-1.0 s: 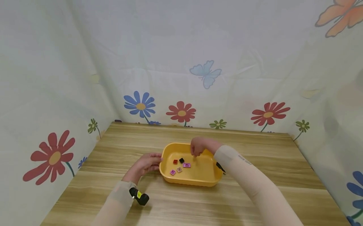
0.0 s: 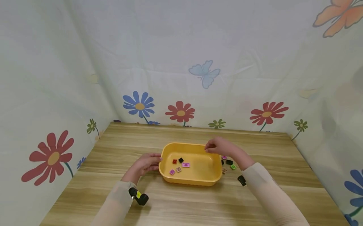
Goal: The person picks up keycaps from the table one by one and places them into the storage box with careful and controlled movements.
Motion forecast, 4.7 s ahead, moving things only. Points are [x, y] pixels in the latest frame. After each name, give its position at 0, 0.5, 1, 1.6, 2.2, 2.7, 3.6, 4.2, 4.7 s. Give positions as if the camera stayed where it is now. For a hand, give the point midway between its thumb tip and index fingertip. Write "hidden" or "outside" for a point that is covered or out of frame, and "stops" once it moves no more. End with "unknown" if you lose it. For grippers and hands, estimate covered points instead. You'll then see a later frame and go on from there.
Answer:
right hand: [201, 149] [212, 152] [225, 157] [230, 164] [230, 165] [229, 166] [229, 165] stops

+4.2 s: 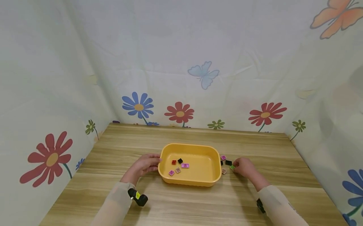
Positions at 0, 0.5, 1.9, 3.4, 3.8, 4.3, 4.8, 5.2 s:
green keycap: [233, 167] [233, 165] [223, 149] [196, 144] [190, 149] [186, 154] [185, 158] [188, 160]
right hand: [229, 166] [230, 164] [219, 149] [193, 144] [187, 148] [183, 153] [183, 157] [186, 159]

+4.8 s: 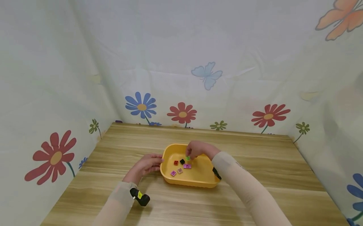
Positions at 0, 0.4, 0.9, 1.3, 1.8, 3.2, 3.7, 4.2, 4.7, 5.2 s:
green keycap: [188, 158] [190, 161] [192, 163] stops
right hand: [186, 158] [189, 160] [191, 161] [192, 162] [193, 162] [205, 153] [218, 155] [224, 163] [222, 170] [221, 170]

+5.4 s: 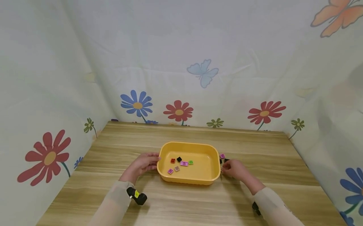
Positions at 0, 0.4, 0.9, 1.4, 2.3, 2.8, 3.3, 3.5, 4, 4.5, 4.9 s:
pale peach keycap: [223, 169] [223, 169] [228, 160] [229, 150] [208, 142] [194, 147] [185, 151] [183, 153] [180, 159] [181, 164] [181, 167]
right hand: [218, 168] [218, 168] [224, 160] [225, 150] [204, 143] [191, 147] [182, 152] [180, 153] [178, 158] [178, 163] [180, 165]

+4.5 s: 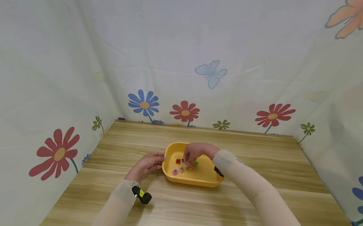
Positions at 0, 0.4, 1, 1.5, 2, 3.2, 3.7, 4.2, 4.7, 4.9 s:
pale peach keycap: [186, 164] [187, 168] [188, 172] [189, 173] stops
right hand: [184, 163] [185, 166] [185, 170] [186, 171] [185, 171] [201, 153] [211, 153] [225, 154] [232, 164] [232, 163]

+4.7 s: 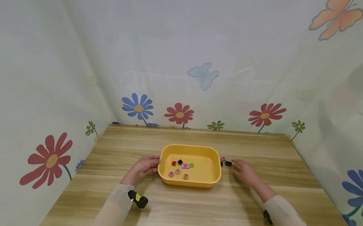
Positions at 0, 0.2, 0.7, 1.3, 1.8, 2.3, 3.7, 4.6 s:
black keycap: [229, 163] [229, 163] [229, 163] [229, 163] [233, 156] [228, 146] [192, 145] [184, 155]
right hand: [227, 164] [227, 163] [225, 162] [225, 163] [229, 156] [224, 147] [190, 146] [183, 155]

